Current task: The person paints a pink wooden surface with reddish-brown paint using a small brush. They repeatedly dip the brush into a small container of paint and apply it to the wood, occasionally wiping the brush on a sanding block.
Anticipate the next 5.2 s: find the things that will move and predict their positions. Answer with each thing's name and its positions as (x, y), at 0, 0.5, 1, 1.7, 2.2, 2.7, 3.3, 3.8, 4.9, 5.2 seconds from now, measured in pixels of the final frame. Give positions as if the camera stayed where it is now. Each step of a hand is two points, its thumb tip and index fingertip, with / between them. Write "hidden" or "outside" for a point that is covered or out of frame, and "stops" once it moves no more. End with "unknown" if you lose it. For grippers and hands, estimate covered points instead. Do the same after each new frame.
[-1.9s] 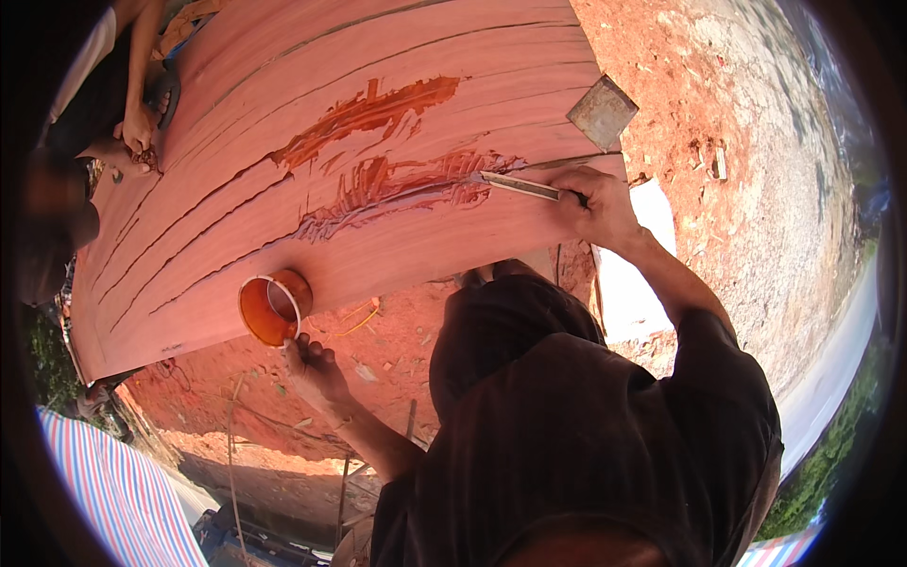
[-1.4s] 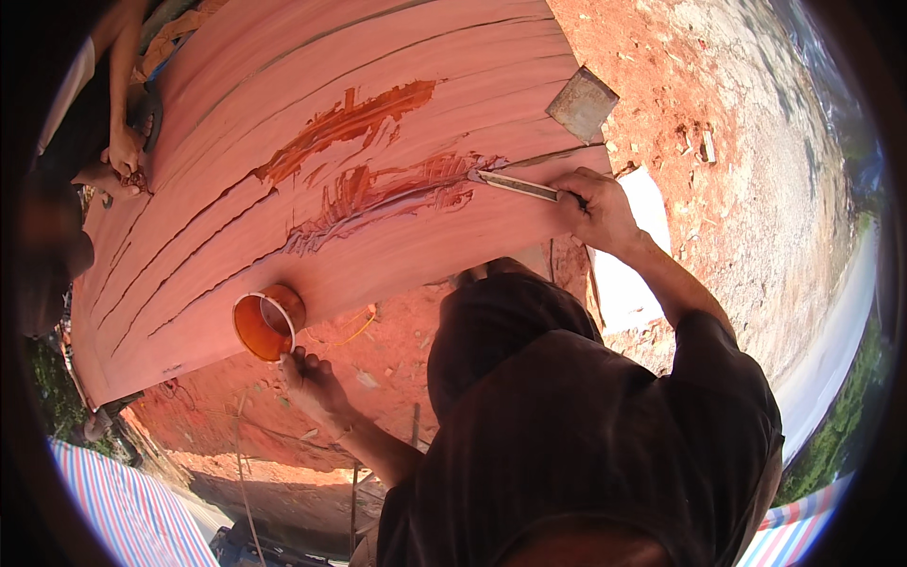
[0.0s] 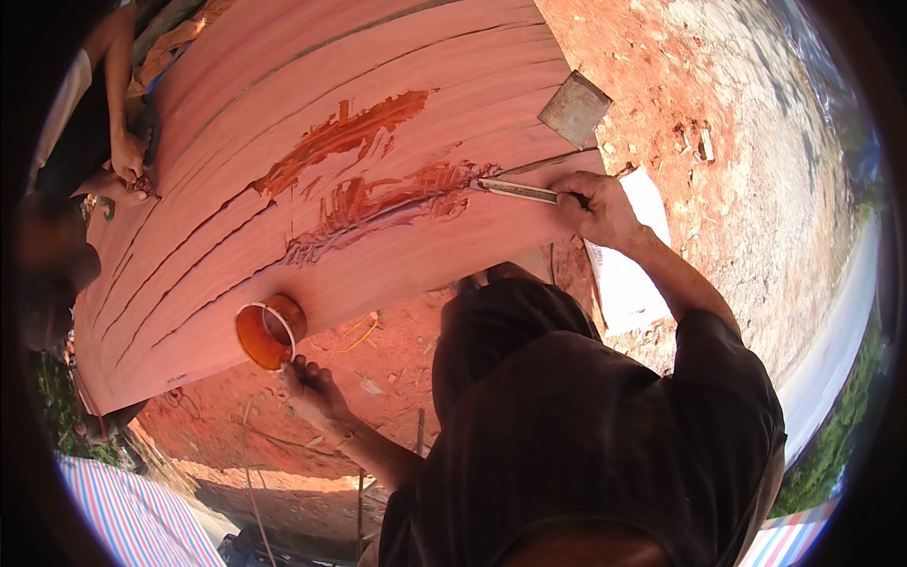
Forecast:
small plastic cup of reddish-brown paint: (269, 332) (272, 330) (272, 328) (274, 328) (273, 327) (274, 327) (274, 326) (301, 287) (334, 256) (325, 261)
flat bamboo paint stick (brush): (520, 190) (498, 198) (461, 207) (465, 200) (453, 196) (438, 211) (431, 207) (396, 255) (385, 255) (395, 249)
left hand: (279, 364)/(286, 357) (282, 363)/(289, 357) (282, 361)/(289, 357) (282, 361)/(291, 358) (282, 360)/(289, 358) (281, 361)/(289, 357) (284, 358)/(292, 358) (301, 332)/(313, 338) (333, 300)/(342, 311) (321, 303)/(335, 312)
right hand: (569, 194)/(558, 188) (544, 204)/(536, 193) (513, 206)/(501, 199) (513, 200)/(502, 190) (504, 208)/(492, 197) (487, 214)/(475, 205) (485, 209)/(469, 199) (467, 233)/(449, 223) (431, 243)/(425, 240) (445, 235)/(431, 235)

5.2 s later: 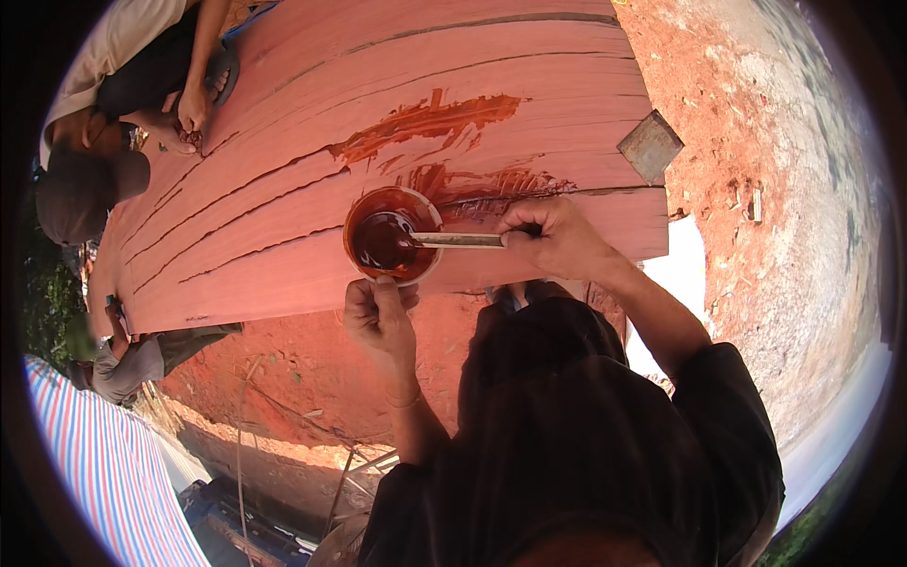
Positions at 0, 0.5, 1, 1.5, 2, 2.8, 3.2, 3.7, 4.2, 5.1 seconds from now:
small plastic cup of reddish-brown paint: (393, 235) (390, 231) (379, 242) (363, 256) (360, 262) (357, 263) (355, 262) (352, 266) (358, 265) (415, 243)
flat bamboo paint stick (brush): (462, 240) (461, 242) (495, 229) (526, 213) (516, 202) (544, 205) (533, 200) (538, 205) (561, 208) (449, 241)
left hand: (379, 274)/(390, 286) (374, 270)/(386, 283) (364, 277)/(375, 289) (351, 294)/(362, 304) (350, 299)/(359, 310) (344, 299)/(357, 309) (343, 299)/(354, 311) (341, 303)/(352, 313) (346, 302)/(358, 312) (405, 285)/(412, 296)
right hand: (512, 237)/(498, 235) (512, 241)/(500, 239) (542, 233)/(535, 230) (567, 225)/(562, 216) (562, 209)/(558, 200) (592, 223)/(589, 216) (581, 215)/(579, 207) (582, 221)/(577, 208) (602, 226)/(602, 218) (499, 253)/(493, 239)

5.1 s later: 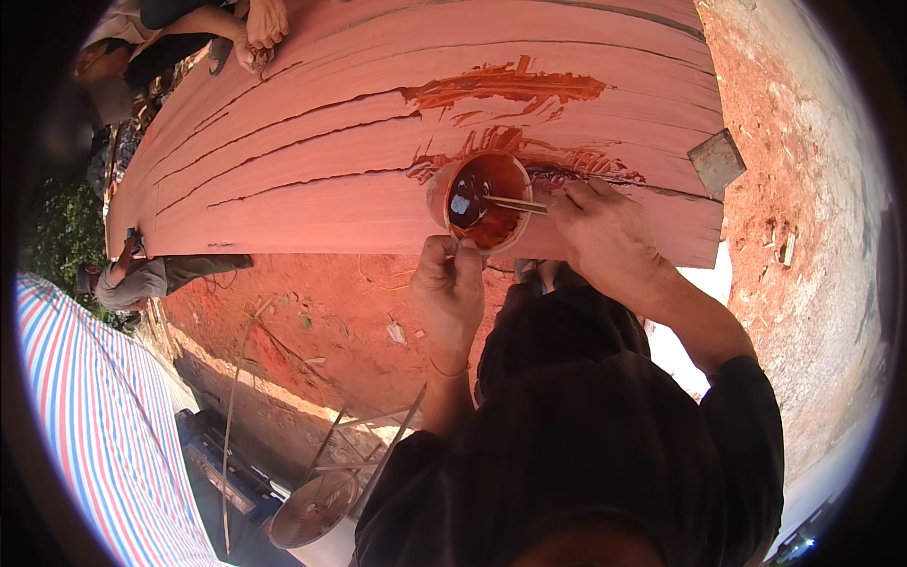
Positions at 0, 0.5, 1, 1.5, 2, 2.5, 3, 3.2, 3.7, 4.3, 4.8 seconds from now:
small plastic cup of reddish-brown paint: (482, 200) (491, 200) (498, 193) (489, 195) (479, 200) (470, 202) (459, 205) (456, 207) (444, 213) (429, 220) (427, 225)
flat bamboo paint stick (brush): (519, 204) (524, 229) (575, 214) (622, 196) (622, 192) (628, 196) (635, 207) (637, 205) (616, 195) (570, 185) (562, 183)
left hand: (464, 240)/(467, 253) (466, 236)/(465, 255) (472, 220)/(470, 246) (463, 221)/(464, 242) (453, 228)/(456, 244) (445, 232)/(446, 251) (434, 238)/(438, 255) (431, 241)/(436, 258) (421, 249)/(427, 265) (409, 256)/(417, 273) (408, 260)/(416, 278)
right hand: (566, 227)/(563, 212) (573, 234)/(567, 228) (619, 226)/(611, 222) (656, 216)/(654, 210) (665, 220)/(663, 209) (667, 228)/(667, 221) (669, 238)/(671, 232) (666, 237)/(667, 231) (646, 222)/(648, 214) (613, 214)/(610, 202) (606, 211)/(602, 203)

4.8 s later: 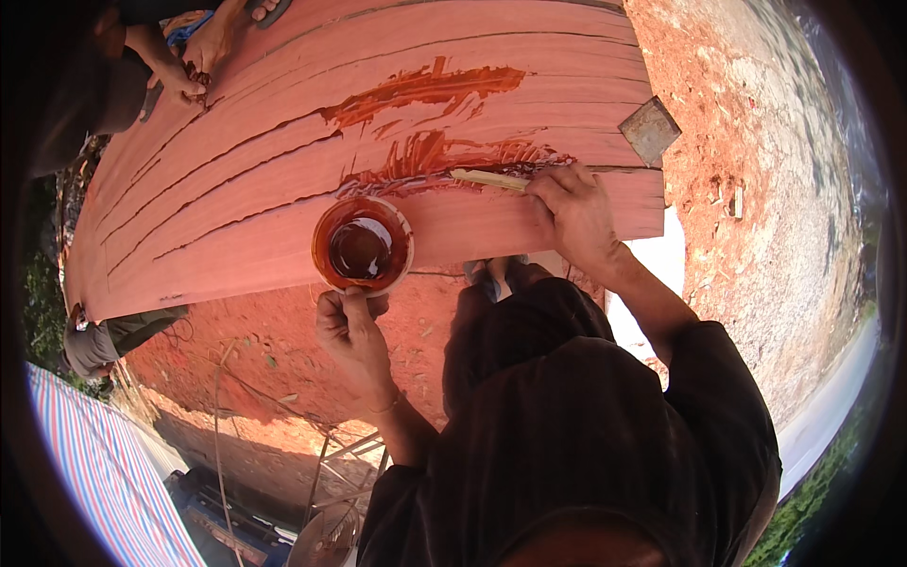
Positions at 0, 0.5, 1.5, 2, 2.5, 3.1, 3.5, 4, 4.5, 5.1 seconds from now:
small plastic cup of reddish-brown paint: (361, 245) (364, 244) (359, 245) (359, 246) (355, 249) (347, 249) (345, 253) (343, 260) (338, 253) (335, 262)
flat bamboo paint stick (brush): (492, 179) (495, 176) (495, 158) (478, 179) (468, 178) (477, 180) (503, 133) (479, 135) (484, 134) (469, 167)
left hand: (348, 284)/(360, 300) (348, 283)/(361, 298) (346, 284)/(358, 300) (345, 285)/(358, 297) (341, 288)/(355, 301) (336, 288)/(348, 301) (334, 292)/(346, 307) (334, 297)/(346, 312) (328, 292)/(339, 308) (325, 301)/(339, 310)
right hand: (541, 199)/(536, 192) (543, 196)/(540, 189) (541, 167)/(535, 161) (526, 188)/(524, 177) (517, 193)/(515, 184) (533, 200)/(527, 195) (552, 148)/(546, 140) (520, 131)/(516, 125) (525, 137)/(522, 133) (519, 155)/(516, 150)

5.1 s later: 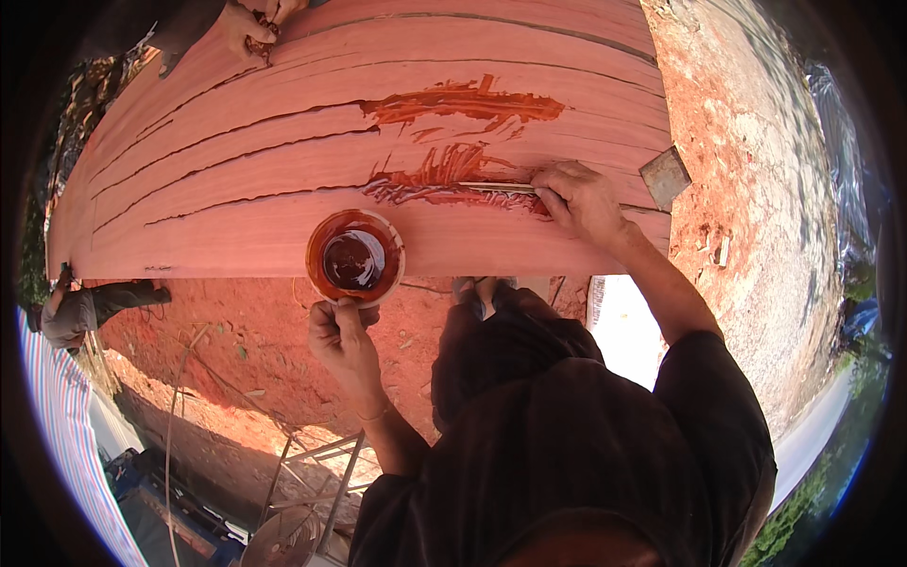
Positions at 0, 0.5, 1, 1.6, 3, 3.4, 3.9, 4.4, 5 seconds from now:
small plastic cup of reddish-brown paint: (354, 258) (355, 262) (353, 267) (353, 265) (349, 268) (350, 268) (349, 270) (349, 269) (337, 265)
flat bamboo paint stick (brush): (499, 186) (503, 176) (491, 154) (479, 170) (453, 191) (458, 196) (460, 197) (455, 190) (463, 196)
right hand: (548, 182)/(545, 177) (550, 175)/(548, 172) (533, 163)/(532, 157) (523, 170)/(520, 163) (502, 209)/(499, 202) (498, 209)/(497, 202) (499, 209)/(498, 201) (501, 208)/(497, 199) (510, 216)/(506, 212)

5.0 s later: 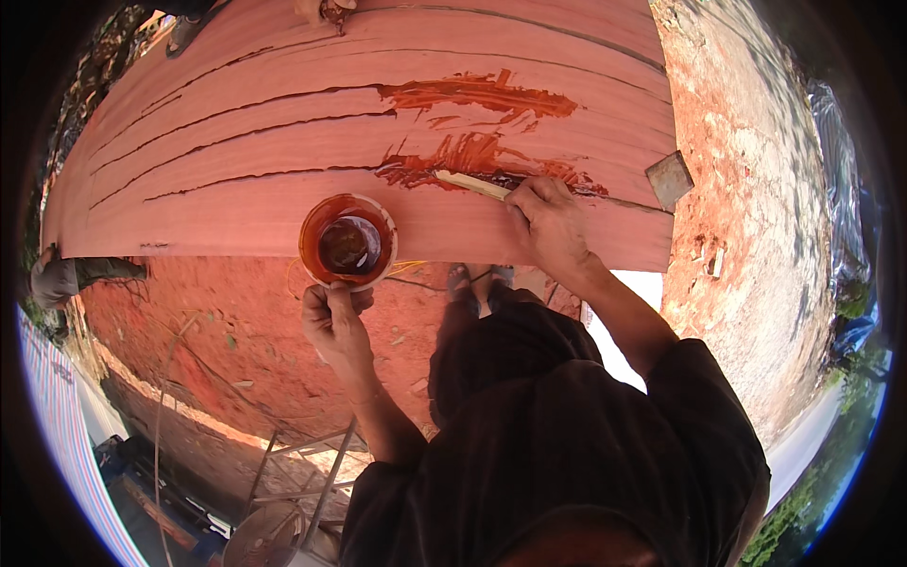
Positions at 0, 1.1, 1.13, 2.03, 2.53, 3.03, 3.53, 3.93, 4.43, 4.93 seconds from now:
small plastic cup of reddish-brown paint: (347, 242) (285, 225) stops
flat bamboo paint stick (brush): (475, 184) (459, 190) (461, 189) (441, 197) (449, 202) (530, 171) (557, 122) (566, 121) (582, 123) (576, 107)
left hand: (332, 279)/(343, 293) (273, 259)/(279, 259) (273, 260)/(279, 259) (274, 263)/(281, 261) (279, 264)/(281, 261) (262, 260)/(271, 258) stops
right hand: (520, 207)/(517, 202) (498, 216)/(493, 205) (500, 215)/(495, 204) (484, 226)/(482, 210) (494, 231)/(490, 213) (573, 198)/(568, 185) (593, 144)/(589, 137) (601, 138)/(595, 130) (613, 141)/(606, 138) (615, 134)/(608, 123)

